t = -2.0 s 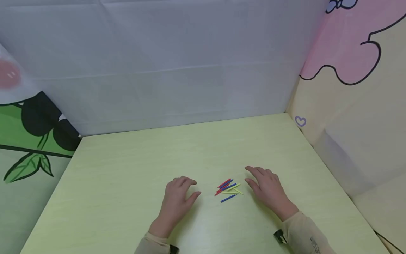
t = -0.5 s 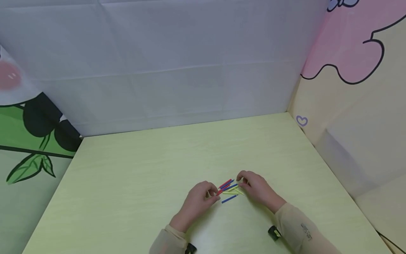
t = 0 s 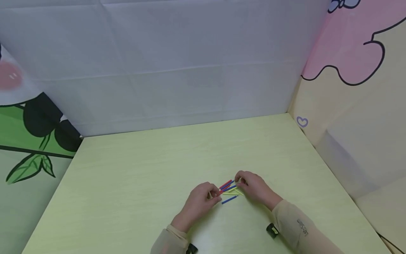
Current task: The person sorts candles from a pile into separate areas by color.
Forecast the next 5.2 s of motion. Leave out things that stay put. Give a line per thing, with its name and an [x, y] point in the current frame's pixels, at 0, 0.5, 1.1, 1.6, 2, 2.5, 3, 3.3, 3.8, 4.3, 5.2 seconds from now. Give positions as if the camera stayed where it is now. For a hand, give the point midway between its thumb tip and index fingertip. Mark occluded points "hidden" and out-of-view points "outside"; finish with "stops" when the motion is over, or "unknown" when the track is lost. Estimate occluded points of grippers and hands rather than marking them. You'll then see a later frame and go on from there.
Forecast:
blue candle: [231, 188] [231, 188] [230, 188] [229, 188] [229, 185] [228, 182] [228, 180] [227, 178] [227, 175] [227, 173] [226, 171]
right hand: [231, 183] [230, 184] [230, 185] [230, 185] [230, 183] [230, 180] [229, 178] [228, 176] [228, 174] [227, 171] [226, 169]

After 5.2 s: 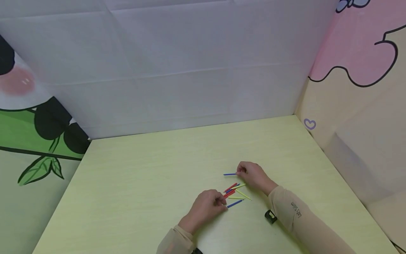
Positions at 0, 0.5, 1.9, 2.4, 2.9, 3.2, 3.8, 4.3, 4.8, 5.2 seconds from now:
blue candle: [235, 203] [235, 203] [235, 203] [235, 203] [235, 203] [235, 203] [236, 206] [235, 206] [234, 200] [232, 195]
left hand: [220, 206] [221, 207] [222, 208] [222, 208] [222, 207] [222, 206] [221, 206] [221, 205] [219, 200] [217, 196]

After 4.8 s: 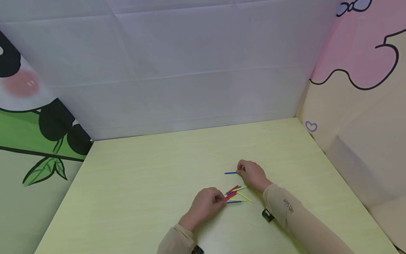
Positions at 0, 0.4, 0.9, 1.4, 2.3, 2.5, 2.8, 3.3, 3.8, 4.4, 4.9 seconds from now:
blue candle: [234, 202] [232, 197] [228, 192] [227, 187] [228, 178] [227, 177] [227, 176] [228, 173] [228, 171] stops
left hand: [219, 202] [217, 198] [215, 193] [214, 188] [214, 180] [214, 178] unknown
right hand: [232, 171] [232, 171] [234, 173] [234, 176] [233, 182] stops

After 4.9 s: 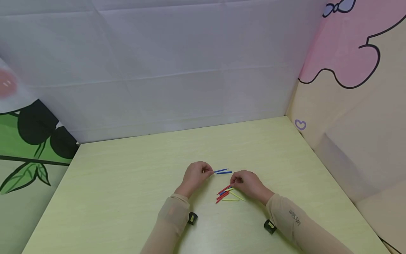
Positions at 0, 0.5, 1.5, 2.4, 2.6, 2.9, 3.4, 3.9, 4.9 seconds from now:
blue candle: [226, 191] [226, 192] [227, 192] [227, 191] [227, 191] [226, 191] [226, 191] [226, 187] [227, 181]
left hand: [207, 172] [208, 171] [210, 169] [211, 170] [211, 170] [211, 170] [211, 170] [213, 171] [218, 183]

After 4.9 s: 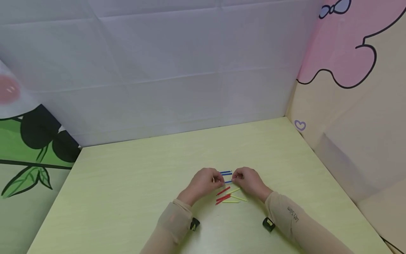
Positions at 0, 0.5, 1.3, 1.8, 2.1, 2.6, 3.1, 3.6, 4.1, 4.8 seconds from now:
blue candle: [227, 182] [227, 180] [226, 177] [226, 177] [226, 176] [226, 175] [225, 173] [225, 172] stops
left hand: [218, 184] [220, 190] [221, 196] [220, 199] [219, 201] stops
right hand: [227, 180] [227, 178] [227, 175] [226, 175] [226, 174] [226, 173] [226, 172] [225, 171] stops

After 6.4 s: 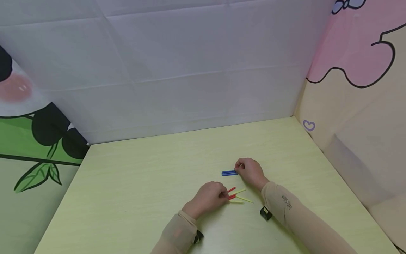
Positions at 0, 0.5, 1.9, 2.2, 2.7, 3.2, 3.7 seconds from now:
yellow candle: [236, 202] [235, 199] [229, 192] [228, 191] [227, 189] [224, 189] [223, 187]
left hand: [222, 199] [221, 197] [216, 192] [215, 191] [213, 190] [211, 189] [209, 188]
right hand: [229, 169] [230, 169] [231, 175] [231, 176] [233, 178] [233, 181] [235, 185]

